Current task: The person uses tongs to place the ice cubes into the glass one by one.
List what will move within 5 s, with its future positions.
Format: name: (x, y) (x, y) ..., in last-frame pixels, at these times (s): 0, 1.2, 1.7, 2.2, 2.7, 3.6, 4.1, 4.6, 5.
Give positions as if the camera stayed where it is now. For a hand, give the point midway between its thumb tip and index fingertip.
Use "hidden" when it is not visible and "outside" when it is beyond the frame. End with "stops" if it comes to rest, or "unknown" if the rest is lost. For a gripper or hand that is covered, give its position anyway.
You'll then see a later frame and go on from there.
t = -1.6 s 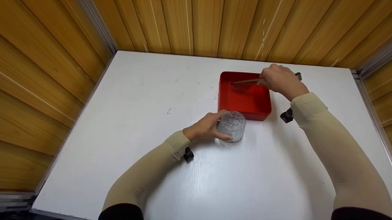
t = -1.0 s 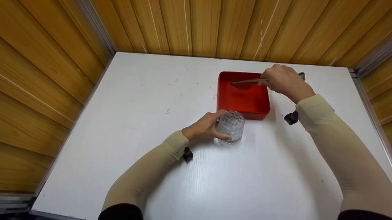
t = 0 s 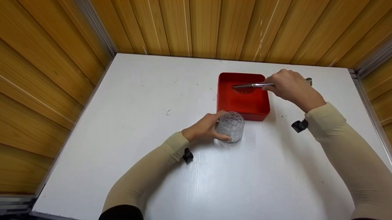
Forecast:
metal tongs: (264, 84) (268, 95) (269, 103) (269, 109) (268, 110) (265, 110) (265, 111) (270, 107) (277, 100)
small clear ice cube: hidden (236, 96) (233, 104) (233, 110) (231, 111) hidden hidden hidden hidden
right hand: (268, 92) (275, 104) (273, 110) (271, 116) (270, 117) (270, 118) (269, 118) (273, 115) (283, 106)

